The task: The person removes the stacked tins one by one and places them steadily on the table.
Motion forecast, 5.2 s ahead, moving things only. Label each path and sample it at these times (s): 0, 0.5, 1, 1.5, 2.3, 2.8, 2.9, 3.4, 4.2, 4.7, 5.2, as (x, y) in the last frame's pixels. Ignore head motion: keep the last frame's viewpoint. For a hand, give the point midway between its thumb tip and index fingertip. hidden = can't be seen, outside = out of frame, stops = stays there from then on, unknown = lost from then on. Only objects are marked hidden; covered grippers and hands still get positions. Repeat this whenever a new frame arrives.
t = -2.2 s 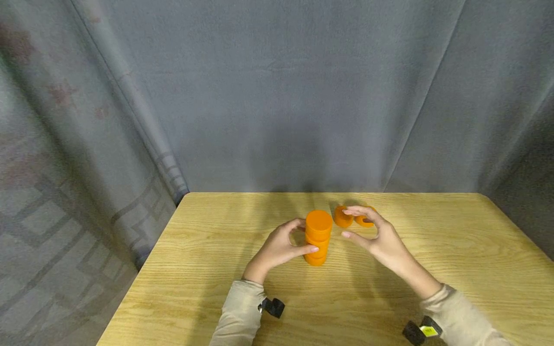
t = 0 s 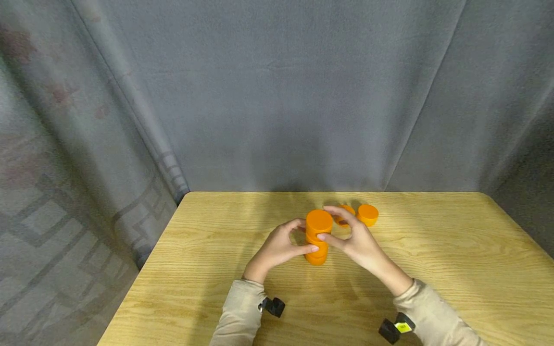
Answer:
round orange tin: (319, 224) (319, 224) (319, 224) (322, 224) (339, 220) (348, 219) (349, 219) (359, 220) (371, 219) (380, 217) (387, 216)
right hand: (325, 224) (325, 225) (324, 225) (328, 224) (345, 221) (354, 219) (356, 220) (365, 220) (377, 219) (387, 218) (395, 217)

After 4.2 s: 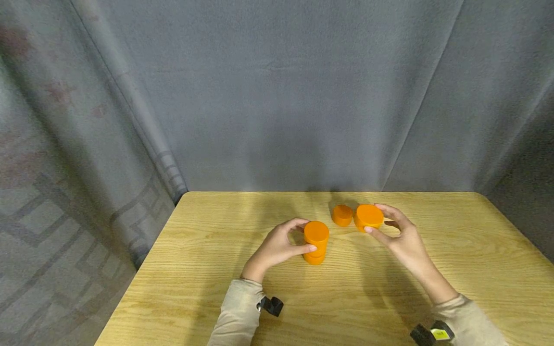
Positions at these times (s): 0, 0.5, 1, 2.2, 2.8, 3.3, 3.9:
round orange tin: (369, 218) (378, 216) (385, 216) (392, 214) stops
right hand: (375, 219) (385, 217) (392, 216) (400, 214) (399, 217) stops

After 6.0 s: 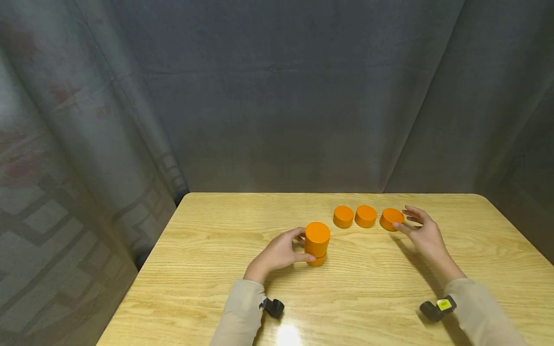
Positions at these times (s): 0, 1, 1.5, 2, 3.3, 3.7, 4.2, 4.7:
right hand: (406, 214) (403, 215) (393, 220) (379, 223) (339, 235) (330, 235) (324, 235) (323, 236)

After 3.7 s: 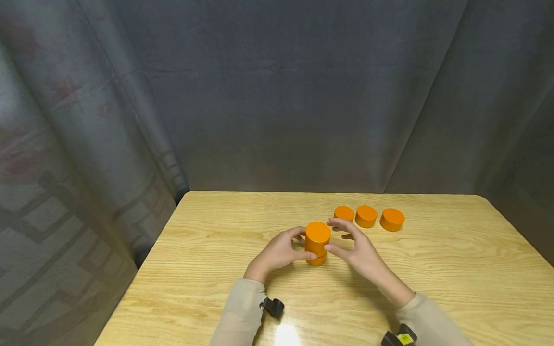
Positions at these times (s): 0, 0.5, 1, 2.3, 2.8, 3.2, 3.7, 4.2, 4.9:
round orange tin: (318, 235) (318, 235) (318, 234) (332, 233) (342, 233) (350, 233) (360, 232) (371, 230) (383, 229)
right hand: (331, 234) (325, 235) (324, 236) (337, 234) (349, 232) (357, 232) (368, 234) (380, 231) (392, 230)

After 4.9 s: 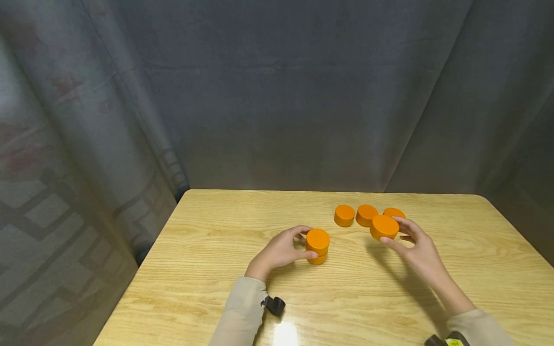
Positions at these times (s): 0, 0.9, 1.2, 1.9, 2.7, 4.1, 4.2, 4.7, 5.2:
round orange tin: (384, 228) (404, 223) (410, 221) (420, 219) (422, 219) (416, 221) stops
right hand: (393, 229) (414, 223) (420, 221) (431, 219) (433, 219) (426, 222) (425, 223) (433, 223) (439, 222)

